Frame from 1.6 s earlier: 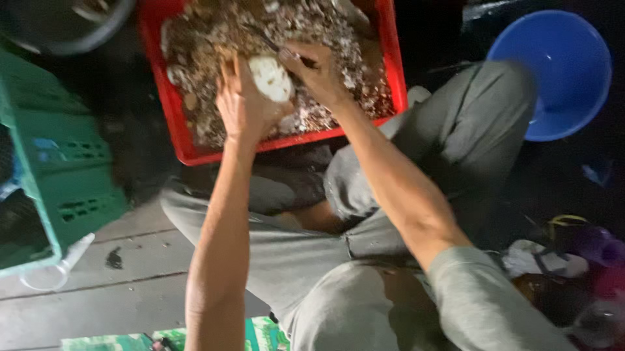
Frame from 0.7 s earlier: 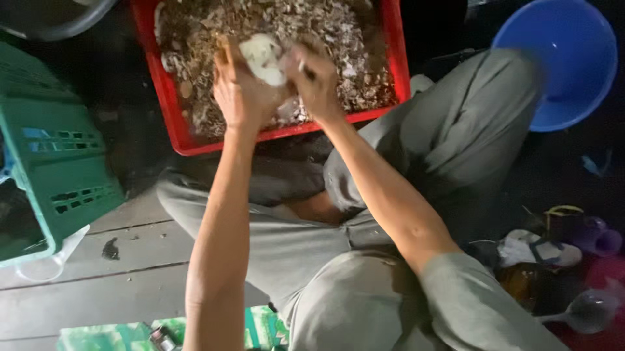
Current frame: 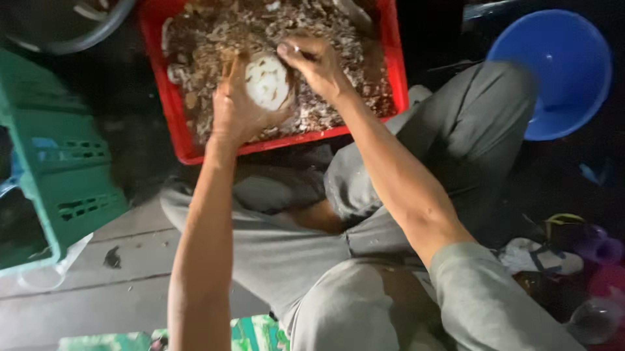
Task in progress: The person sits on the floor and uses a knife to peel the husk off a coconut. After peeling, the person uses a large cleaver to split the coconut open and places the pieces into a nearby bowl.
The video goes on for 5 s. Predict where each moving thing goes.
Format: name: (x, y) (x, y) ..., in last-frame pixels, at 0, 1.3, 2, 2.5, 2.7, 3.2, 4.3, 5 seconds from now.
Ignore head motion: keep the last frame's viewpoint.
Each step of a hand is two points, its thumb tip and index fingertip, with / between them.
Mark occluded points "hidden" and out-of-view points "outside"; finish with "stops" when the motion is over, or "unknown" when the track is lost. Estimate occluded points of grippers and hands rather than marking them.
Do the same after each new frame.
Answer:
small dark peeling knife: (276, 47) (281, 67) (291, 70) (271, 46) (246, 42) (304, 27) (258, 67) (297, 53)
left hand: (292, 109)/(247, 50) (297, 103)/(245, 54) (288, 99)/(230, 53) (295, 92)/(240, 52) (294, 93)/(244, 57) (300, 111)/(233, 48) (296, 93)/(239, 52) (297, 105)/(241, 40)
right hand: (278, 62)/(275, 63) (286, 70)/(281, 68) (286, 72)/(282, 67) (262, 57)/(262, 57) (254, 55)/(258, 45) (315, 47)/(311, 38) (270, 76)/(272, 75) (297, 61)/(293, 64)

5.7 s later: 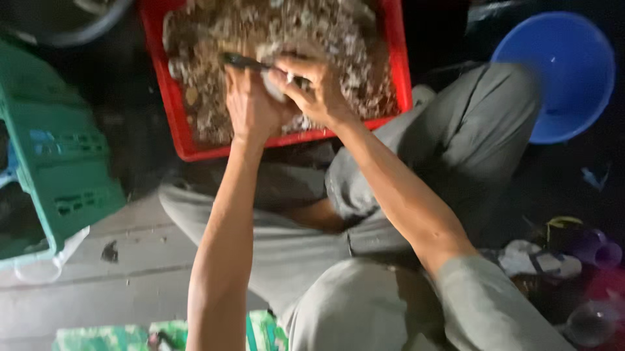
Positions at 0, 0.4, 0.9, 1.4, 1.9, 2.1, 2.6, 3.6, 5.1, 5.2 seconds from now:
round coconut with white flesh and brown skin: (270, 82) (276, 75) (274, 70) (265, 66) (268, 77) (267, 87) (259, 87) (276, 81) (269, 81) (267, 79)
small dark peeling knife: (260, 66) (288, 45) (292, 44) (263, 48) (276, 51) (252, 76) (235, 88) (303, 29) (258, 53) (260, 51)
left hand: (291, 91)/(243, 36) (292, 90)/(233, 36) (298, 98)/(236, 39) (293, 82)/(240, 37) (294, 108)/(247, 48) (294, 105)/(249, 46) (291, 97)/(249, 55) (300, 116)/(256, 46) (300, 95)/(243, 57) (298, 88)/(237, 47)
right hand: (281, 60)/(276, 55) (292, 52)/(288, 42) (302, 60)/(294, 53) (274, 69)/(277, 66) (277, 64)/(275, 56) (272, 68)/(272, 68) (253, 75)/(260, 71) (312, 45)/(307, 42) (272, 67)/(267, 60) (264, 70)/(269, 63)

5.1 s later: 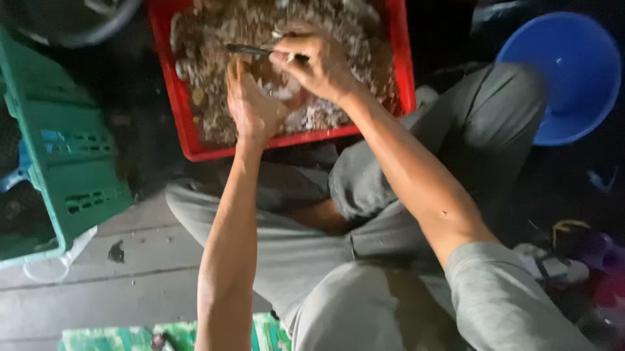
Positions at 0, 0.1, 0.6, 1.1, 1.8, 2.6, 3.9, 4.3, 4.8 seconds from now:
round coconut with white flesh and brown skin: (274, 80) (273, 78) (275, 80) (285, 81) (280, 89) (284, 81) (288, 85) (285, 74) (284, 75)
small dark peeling knife: (264, 52) (266, 50) (278, 48) (289, 43) (265, 68) (284, 54) (309, 57) (272, 46) (293, 51)
left hand: (305, 94)/(249, 56) (303, 87)/(243, 46) (300, 95)/(244, 58) (305, 101)/(241, 53) (304, 89)/(260, 49) (304, 99)/(260, 61) (311, 101)/(256, 44) (308, 93)/(266, 56) (306, 93)/(256, 53)
right hand: (277, 65)/(272, 59) (270, 69)/(274, 62) (281, 63)/(282, 62) (284, 56)/(282, 49) (290, 71)/(292, 69) (290, 69)/(289, 58) (306, 58)/(301, 52) (283, 62)/(284, 58) (293, 63)/(292, 57)

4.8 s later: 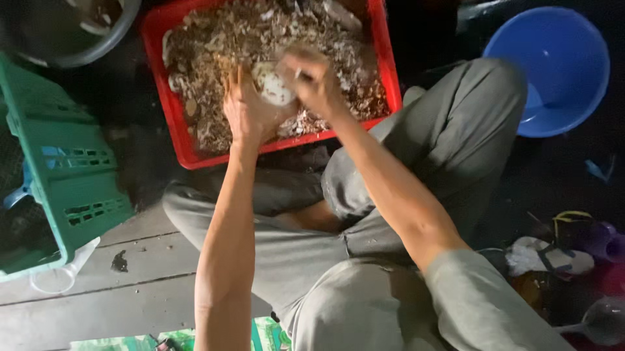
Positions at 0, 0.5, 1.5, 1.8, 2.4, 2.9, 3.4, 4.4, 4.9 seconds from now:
round coconut with white flesh and brown skin: (271, 85) (275, 75) (275, 73) (277, 88) (269, 85) (268, 90) (266, 97) (265, 84) (265, 76)
small dark peeling knife: (279, 61) (285, 47) (284, 42) (296, 48) (272, 67) (298, 50) (247, 81) (265, 77) (287, 73)
left hand: (294, 100)/(243, 65) (293, 101)/(234, 65) (298, 94)/(233, 44) (292, 114)/(253, 57) (288, 108)/(247, 81) (292, 109)/(245, 58) (293, 110)/(252, 68) (291, 99)/(250, 68) (293, 106)/(236, 49)
right hand: (279, 72)/(279, 67) (292, 75)/(289, 64) (289, 64)/(287, 49) (307, 62)/(302, 54) (278, 80)/(277, 73) (309, 63)/(307, 53) (263, 76)/(265, 74) (281, 77)/(278, 70) (290, 77)/(288, 66)

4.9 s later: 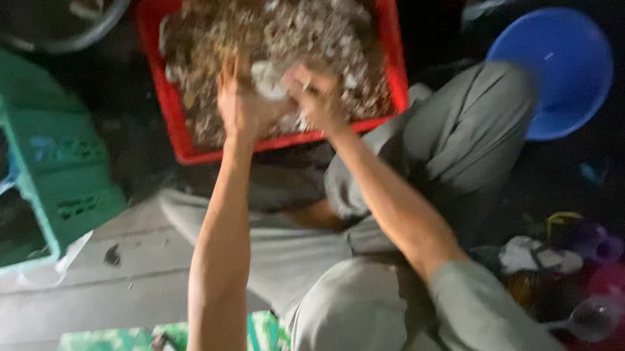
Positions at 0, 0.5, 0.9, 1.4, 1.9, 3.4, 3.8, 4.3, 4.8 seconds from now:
round coconut with white flesh and brown skin: (267, 80) (267, 93) (263, 90) (265, 96) (268, 89) (257, 98) (253, 95) (260, 86) (269, 82)
small dark peeling knife: (287, 76) (301, 59) (271, 69) (262, 63) (275, 56) hidden (281, 79) (261, 91) (312, 92)
left hand: (292, 109)/(237, 51) (291, 114)/(231, 53) (284, 111)/(251, 68) (283, 123)/(251, 84) (290, 117)/(251, 66) (206, 61)/(165, 33) (282, 129)/(237, 50) (298, 109)/(247, 60) (306, 106)/(238, 64)
right hand: (290, 80)/(288, 69) (311, 70)/(307, 60) (275, 89)/(270, 79) (267, 87)/(267, 90) (283, 80)/(280, 72) (228, 190)/(213, 186) (292, 92)/(297, 97) (276, 86)/(283, 83) (306, 62)/(306, 65)

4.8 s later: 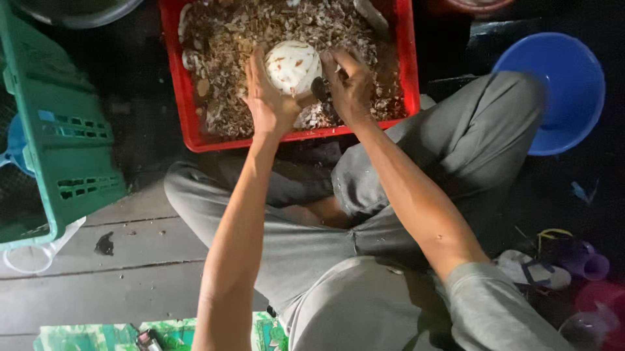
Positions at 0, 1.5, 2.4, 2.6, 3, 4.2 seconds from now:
round coconut with white flesh and brown skin: (293, 68) (288, 81) (288, 83) (290, 77) (278, 74) (288, 88)
small dark peeling knife: (326, 86) (352, 76) (291, 51) (290, 45) (268, 79) (298, 65)
left hand: (320, 99)/(255, 51) (310, 102)/(262, 47) (310, 96)/(275, 56) (308, 95)/(264, 53) (301, 88)/(268, 49) (303, 104)/(272, 47)
right hand: (324, 55)/(323, 59) (361, 47)/(345, 53) (291, 60)/(295, 68) (293, 64)/(296, 71) (292, 75)/(290, 75) (311, 68)/(305, 61)

